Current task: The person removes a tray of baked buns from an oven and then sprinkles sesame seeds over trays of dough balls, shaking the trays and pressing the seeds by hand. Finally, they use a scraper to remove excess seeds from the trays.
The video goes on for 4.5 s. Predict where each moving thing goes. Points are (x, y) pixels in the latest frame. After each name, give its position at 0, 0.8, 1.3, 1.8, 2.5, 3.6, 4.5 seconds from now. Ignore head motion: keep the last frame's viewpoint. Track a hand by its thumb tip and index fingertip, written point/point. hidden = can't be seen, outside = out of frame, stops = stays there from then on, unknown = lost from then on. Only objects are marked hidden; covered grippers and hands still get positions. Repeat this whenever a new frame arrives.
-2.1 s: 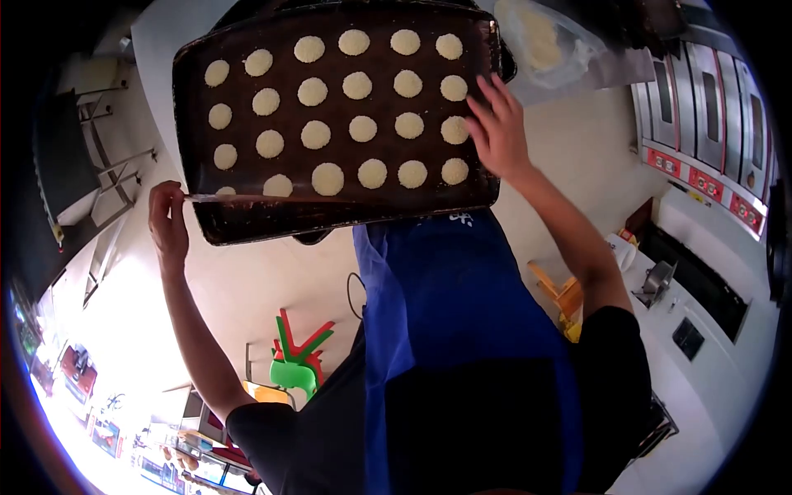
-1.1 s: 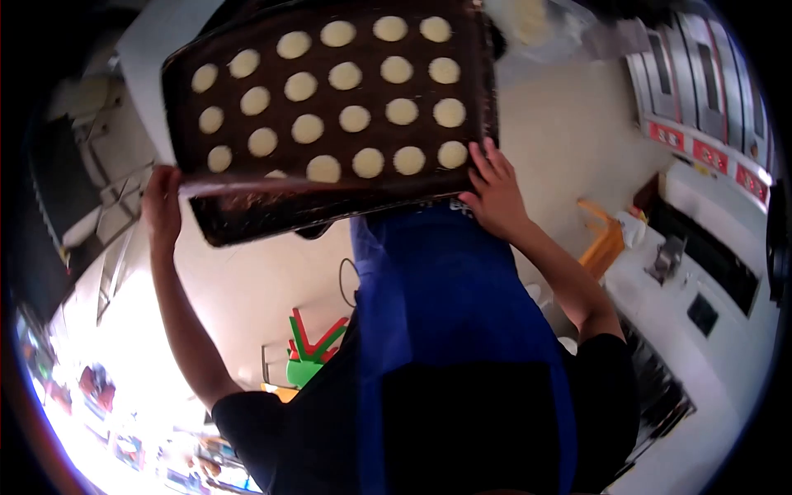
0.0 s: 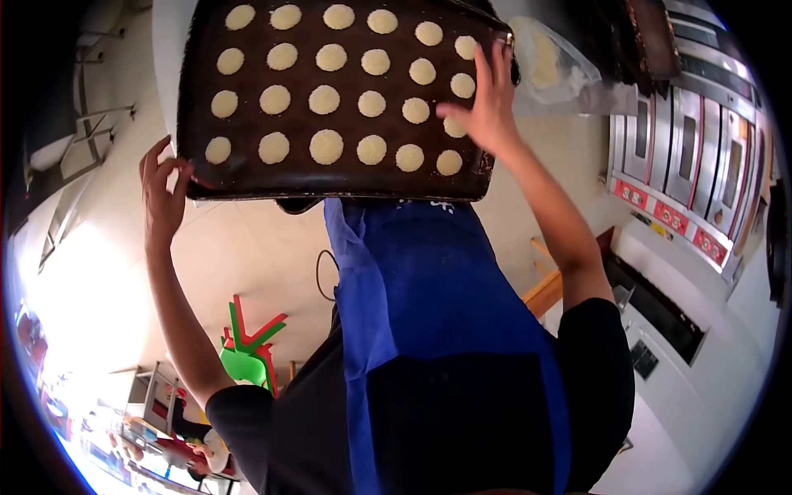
brown baking liner sheet: (343, 87) (478, 143) stops
left hand: (183, 164)/(180, 158) (365, 74)/(362, 67) (646, 213)/(638, 206) (648, 210)/(643, 218) (626, 221)/(625, 219) (475, 301)/(471, 297) (413, 277)/(409, 270)
right hand: (442, 105)/(480, 48) (588, 108)/(584, 100) (606, 240)/(621, 224) (623, 245)/(622, 243) (636, 214)/(633, 211) (571, 254)/(567, 251) (611, 201)/(612, 193)

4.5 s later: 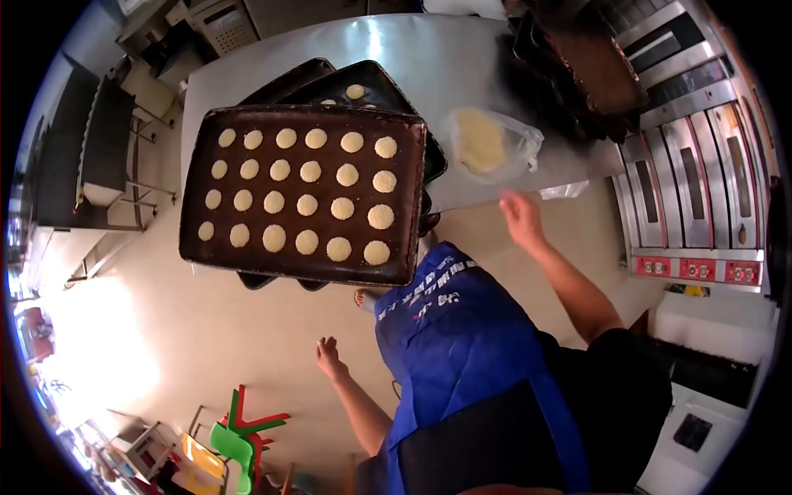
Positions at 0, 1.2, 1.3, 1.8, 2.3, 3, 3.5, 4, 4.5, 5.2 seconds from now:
dark baking tray of dough rounds: (299, 193) (299, 193) (299, 193) (299, 193) (299, 193) (299, 199) (297, 201) (400, 178) (492, 241) (392, 232)
brown baking liner sheet: (299, 193) (299, 193) (299, 193) (299, 193) (299, 193) (299, 199) (301, 198) (402, 179) (490, 241) (393, 238)
left hand: (322, 342)/(326, 339) (438, 340)/(436, 346) (439, 340)/(439, 344) (451, 339)/(450, 343) (448, 341)/(448, 345) (343, 288)/(349, 296) (338, 291)/(336, 310) (380, 276)/(352, 287) (410, 270)/(389, 258) (345, 270)/(329, 268)
right hand: (501, 204)/(503, 196) (453, 95)/(453, 77) (451, 98)/(450, 79) (448, 105)/(444, 86) (413, 139)/(395, 110) (377, 118)/(391, 113) (399, 132)/(424, 129) (529, 230)/(534, 240) (528, 325)/(522, 337) (443, 285)/(446, 300)

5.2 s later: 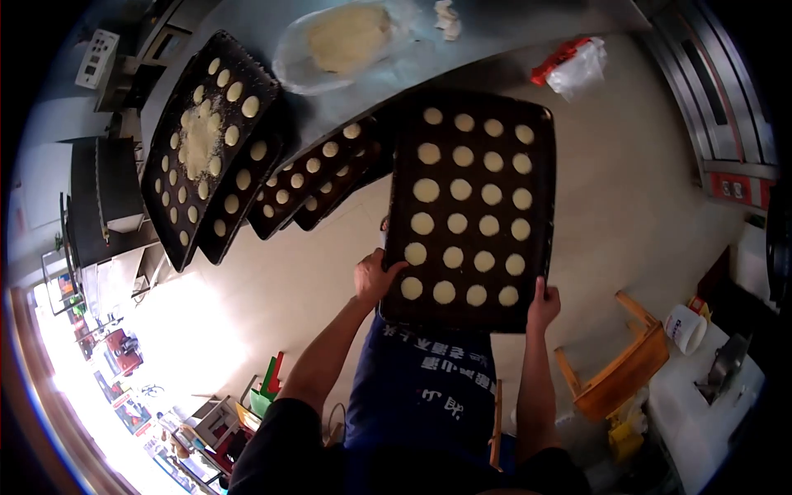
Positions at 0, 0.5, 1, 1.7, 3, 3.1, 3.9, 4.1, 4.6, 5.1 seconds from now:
dark baking tray of dough rounds: (471, 209) (327, 191) (309, 198) (283, 209) hidden hidden hidden hidden hidden hidden
brown baking liner sheet: (471, 209) (351, 192) hidden hidden hidden hidden hidden hidden hidden hidden
black baking tray of dough rounds: (204, 146) (204, 146) (204, 146) (204, 146) (203, 155) (197, 156) (170, 185) (184, 165) (191, 170) (197, 164)
dark baking liner sheet: (204, 146) (204, 146) (204, 146) (204, 146) (203, 155) (197, 156) (170, 185) (184, 165) (191, 170) (197, 164)
left hand: (407, 265)/(385, 263) (296, 220)/(282, 221) (262, 233)/(266, 222) (284, 354)/(300, 344) (175, 249)/(181, 256) (176, 247)/(181, 253) (156, 284)/(163, 288) (152, 272)/(159, 278) (168, 270)/(176, 272) (153, 266)/(159, 269)
right hand: (540, 278)/(542, 295) (392, 150)/(412, 159) (342, 141)/(347, 129) (399, 321)/(398, 309) (285, 87)/(294, 77) (261, 75)/(269, 65) (203, 71)/(221, 62) (239, 38)/(260, 28) outside (303, 24)/(325, 17)

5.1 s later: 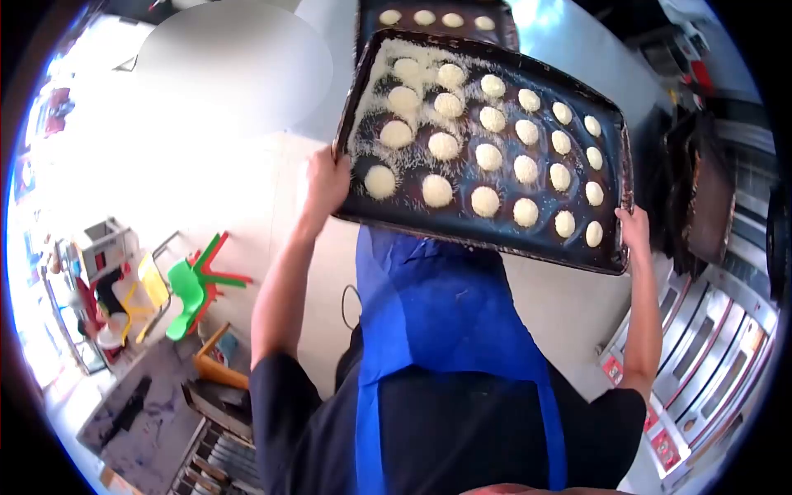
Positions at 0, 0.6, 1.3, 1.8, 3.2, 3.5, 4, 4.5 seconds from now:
black baking tray of dough rounds: (489, 151) (419, 121) (448, 159) (453, 173) (413, 200) (416, 203) (424, 212) (436, 212)
dark baking liner sheet: (489, 151) (419, 121) (448, 159) (453, 173) (413, 200) (416, 203) (424, 212) (436, 212)
left hand: (338, 162)/(332, 163) (236, 157)/(229, 168) (260, 214)/(256, 217) (270, 220)/(266, 221) (234, 255)/(230, 256) (231, 253)/(225, 254) (168, 213)/(161, 213) (121, 179)/(123, 168)
right hand: (618, 216)/(621, 223) (563, 164)/(565, 165) (583, 181)/(583, 187) (591, 210)/(591, 207) (521, 265)/(514, 252) (520, 273)/(514, 265) (523, 268)/(514, 270) (531, 267)/(522, 270)

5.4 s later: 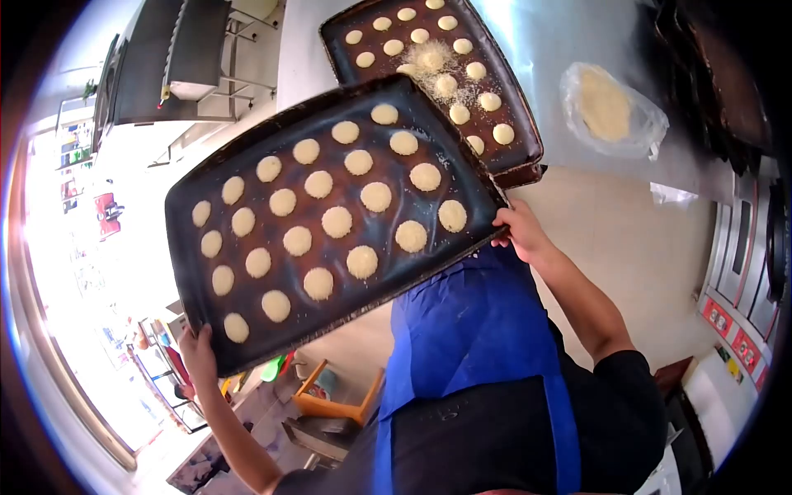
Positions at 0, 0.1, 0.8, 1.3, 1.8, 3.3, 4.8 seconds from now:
black baking tray of dough rounds: (332, 223) (329, 211) (335, 242) (352, 243) (370, 250) (339, 252) (333, 241)
dark baking liner sheet: (332, 223) (329, 210) (325, 243) (345, 242) (369, 251) (338, 256) (332, 242)
left hand: (207, 324)/(208, 322) (219, 326)/(219, 321) (257, 377)/(262, 373) (277, 383)/(280, 380) (264, 368)/(267, 374) (219, 347)/(224, 355) (218, 356)/(222, 365)
right hand: (495, 215)/(490, 212) (499, 208)/(493, 205) (413, 197)/(380, 207) (427, 187)/(393, 202) (478, 176)/(434, 186) (487, 246)/(467, 242) (495, 227)/(499, 228)

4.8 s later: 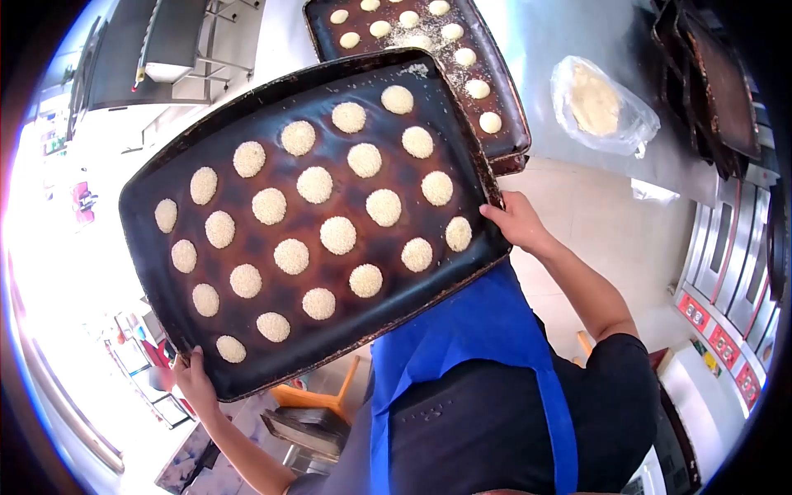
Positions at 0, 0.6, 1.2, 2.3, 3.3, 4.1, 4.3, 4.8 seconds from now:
black baking tray of dough rounds: (316, 220) (319, 222) (313, 207) (397, 124) (410, 114) stops
dark baking liner sheet: (316, 220) (319, 222) (314, 206) (406, 120) (401, 85) (378, 79) (381, 91) (361, 94)
left hand: (195, 347)/(199, 357) (197, 342)/(199, 340) (201, 355)/(204, 355) (282, 229)/(284, 230) (282, 77)/(278, 80) (274, 126)/(273, 122) stops
right hand: (484, 208)/(486, 209) (482, 178)/(477, 169) (496, 182)/(485, 169) (551, 130)/(548, 127) (499, 8)/(497, 6) (508, 15)/(505, 11) (441, 20)/(440, 4) (320, 92)/(347, 72)

